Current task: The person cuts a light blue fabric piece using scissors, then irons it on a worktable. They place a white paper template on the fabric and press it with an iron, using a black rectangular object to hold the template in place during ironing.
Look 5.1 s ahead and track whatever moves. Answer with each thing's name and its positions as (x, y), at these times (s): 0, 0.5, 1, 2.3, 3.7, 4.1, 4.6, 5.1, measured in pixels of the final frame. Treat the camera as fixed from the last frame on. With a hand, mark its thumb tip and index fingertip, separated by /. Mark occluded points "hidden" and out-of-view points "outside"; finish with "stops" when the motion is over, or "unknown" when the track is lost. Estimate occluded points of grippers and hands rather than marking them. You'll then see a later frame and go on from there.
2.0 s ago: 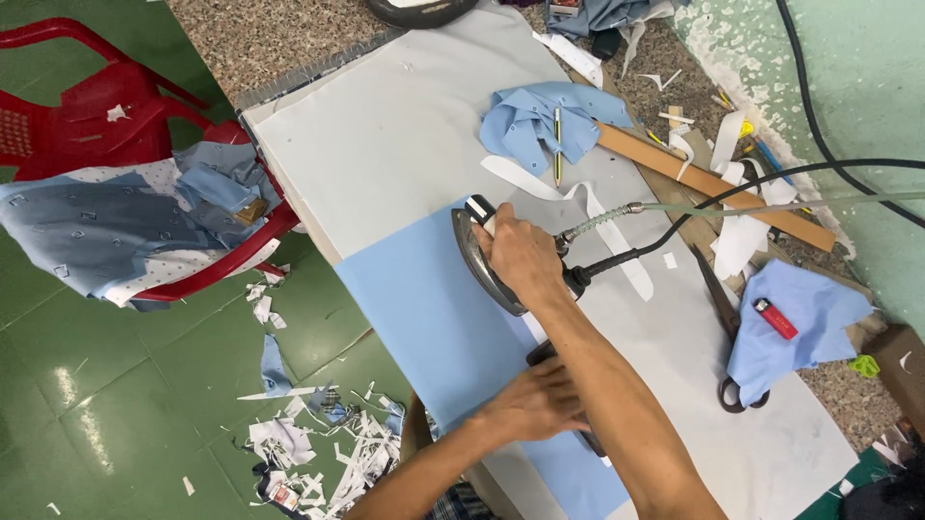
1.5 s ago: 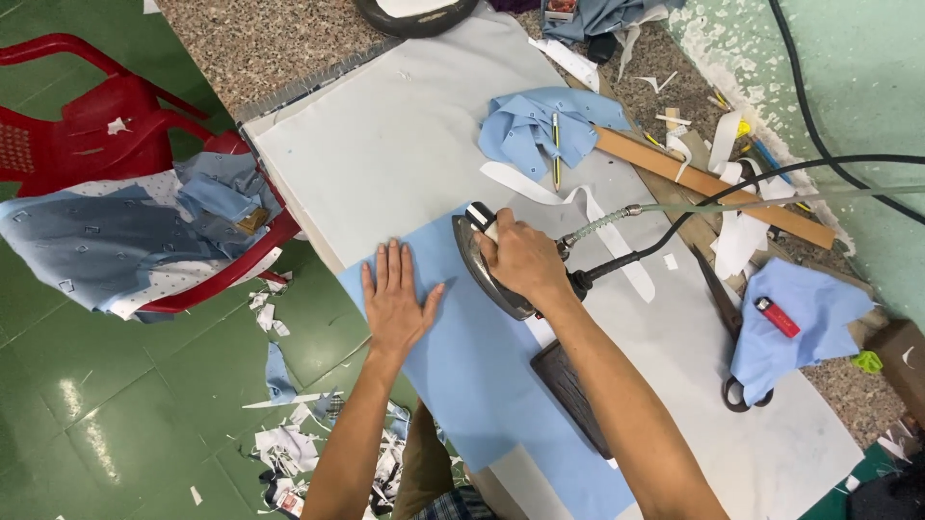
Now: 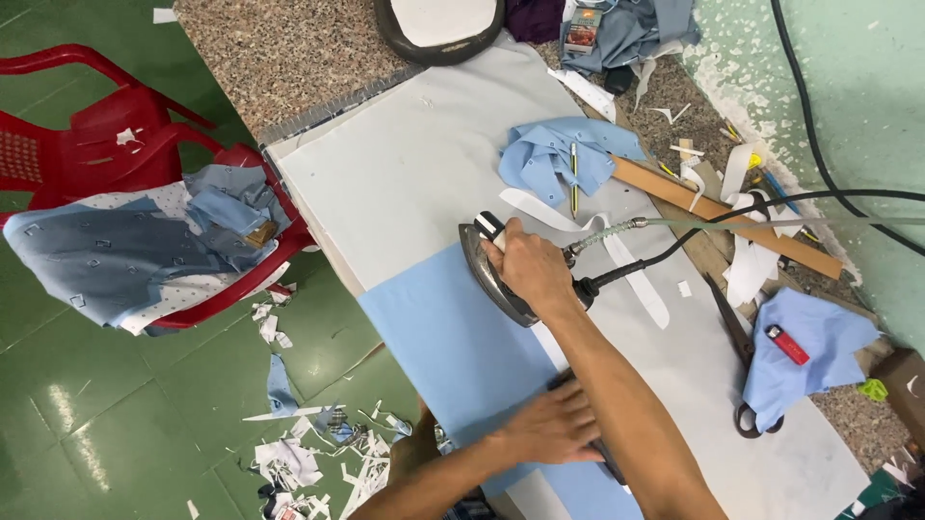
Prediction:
metal steam iron: (509, 277) (511, 286) (508, 278) (519, 265) (509, 274) (511, 274) (512, 271) (517, 259)
black rectangular block: (591, 428) (588, 420) (591, 423) (423, 153) (417, 159) (416, 159) (417, 158) (409, 169)
left hand: (601, 459)/(596, 417) (602, 466)/(617, 428) (604, 469)/(605, 436) (433, 149)/(428, 127) (425, 149)/(432, 134) (424, 148)/(431, 133) (430, 151)/(432, 130) (427, 192)/(421, 149)
right hand: (484, 242)/(515, 243) (485, 251)/(515, 254) (481, 244)/(512, 248) (490, 250)/(517, 247) (501, 260)/(515, 238) (500, 259)/(515, 236) (498, 258)/(514, 239) (488, 243)/(511, 242)

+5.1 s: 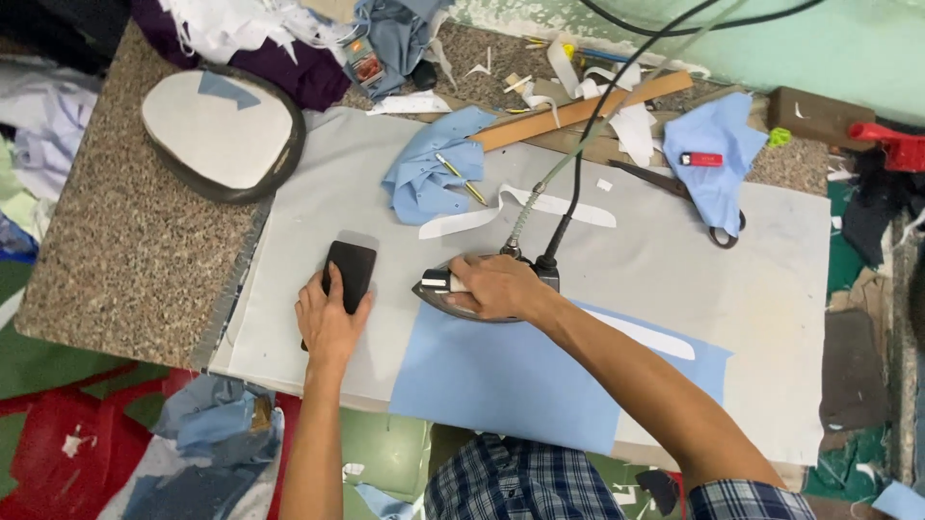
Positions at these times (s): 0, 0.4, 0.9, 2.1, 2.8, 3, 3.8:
metal steam iron: (481, 292) (479, 293) (541, 314) (731, 358) (692, 346) (638, 334) (605, 324)
black rectangular block: (340, 292) (344, 335) (401, 316) (567, 311) (455, 302) (438, 302) (455, 303)
left hand: (368, 294)/(334, 267) (378, 332)/(341, 309) (423, 327)/(421, 284) (570, 343)/(593, 293) (468, 332)/(475, 279) (452, 330)/(458, 275) (461, 327)/(479, 277)
right hand: (451, 302)/(465, 281) (449, 298)/(469, 281) (502, 318)/(519, 299) (695, 354)/(709, 343) (659, 344)/(672, 329) (605, 333)/(619, 318) (571, 326)/(584, 311)

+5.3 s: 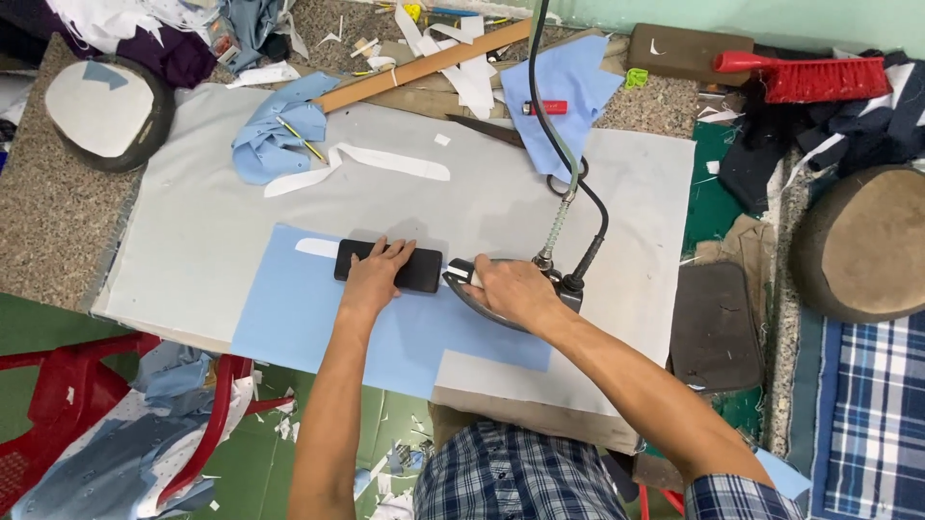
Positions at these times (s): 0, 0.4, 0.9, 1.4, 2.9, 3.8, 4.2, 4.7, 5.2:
metal steam iron: (510, 293) (534, 307) (618, 343) (677, 380) (605, 294) stops
black rectangular block: (389, 266) (408, 270) (486, 294) (553, 224) (573, 211) stops
long white template strip: (357, 155) (357, 155) (357, 155) (357, 155) (364, 158) (409, 328) (397, 315) (395, 266) (394, 264)
left hand: (395, 296)/(414, 245) (415, 302)/(437, 251) (494, 326)/(518, 279) (574, 246)/(574, 210) (362, 246)/(344, 218) (385, 293)/(402, 285) (305, 273)/(333, 269) (274, 247)/(257, 240) (396, 305)/(391, 264)
right hand: (469, 292)/(491, 284) (492, 301)/(514, 294) (588, 325)/(613, 324) (666, 355)/(692, 354) (432, 182)/(445, 171) (467, 386)/(474, 366) (500, 359)/(507, 344) (486, 297)/(503, 279) (468, 329)/(494, 298)

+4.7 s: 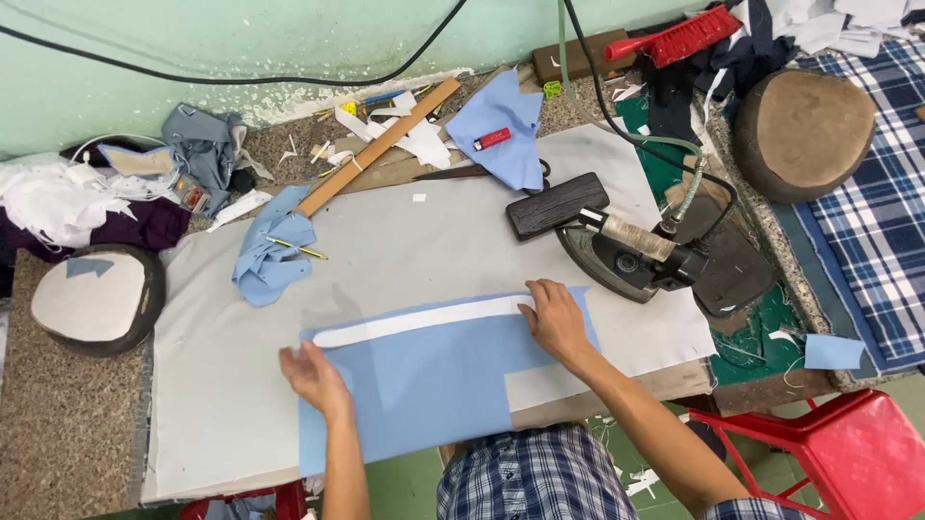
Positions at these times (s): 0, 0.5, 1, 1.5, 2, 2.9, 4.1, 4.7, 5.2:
metal steam iron: (623, 256) (623, 256) (623, 256) (624, 246) (644, 266) (636, 288) (615, 300) (622, 295) (580, 287)
left hand: (314, 342)/(294, 345) (444, 349)/(423, 315) (451, 376)/(448, 344) (461, 314)/(454, 302) (548, 332)/(520, 299) (567, 330)/(541, 295) (534, 333)/(504, 300) (458, 343)/(425, 323) (482, 335)/(451, 311)
right hand: (520, 306)/(527, 284) (517, 341)/(527, 304) (654, 325)/(664, 308) (607, 242)/(622, 229) (637, 266)/(649, 253) (630, 304)/(631, 273) (595, 318)/(621, 301) (603, 303)/(617, 287) (568, 306)/(576, 284)

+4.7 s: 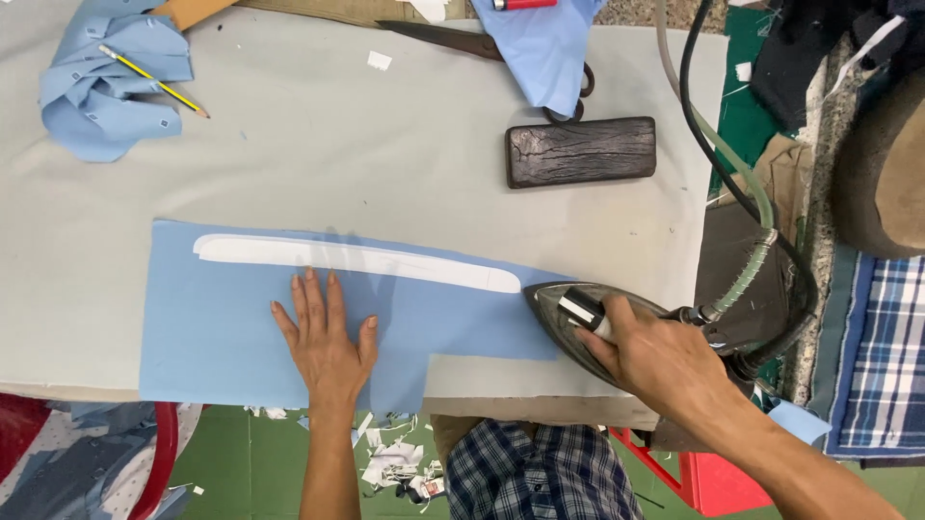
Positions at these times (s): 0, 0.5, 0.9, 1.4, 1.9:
metal steam iron: (611, 335) (562, 299) (561, 298) (560, 298) (535, 285)
left hand: (374, 313)/(334, 273) (410, 310)/(376, 267) (403, 306)/(371, 258) (403, 302)/(371, 253) (398, 299)/(367, 253)
right hand: (583, 338)/(608, 315) (535, 320)/(557, 289) (537, 320)/(556, 290) (537, 319)/(556, 287) (500, 301)/(536, 278)

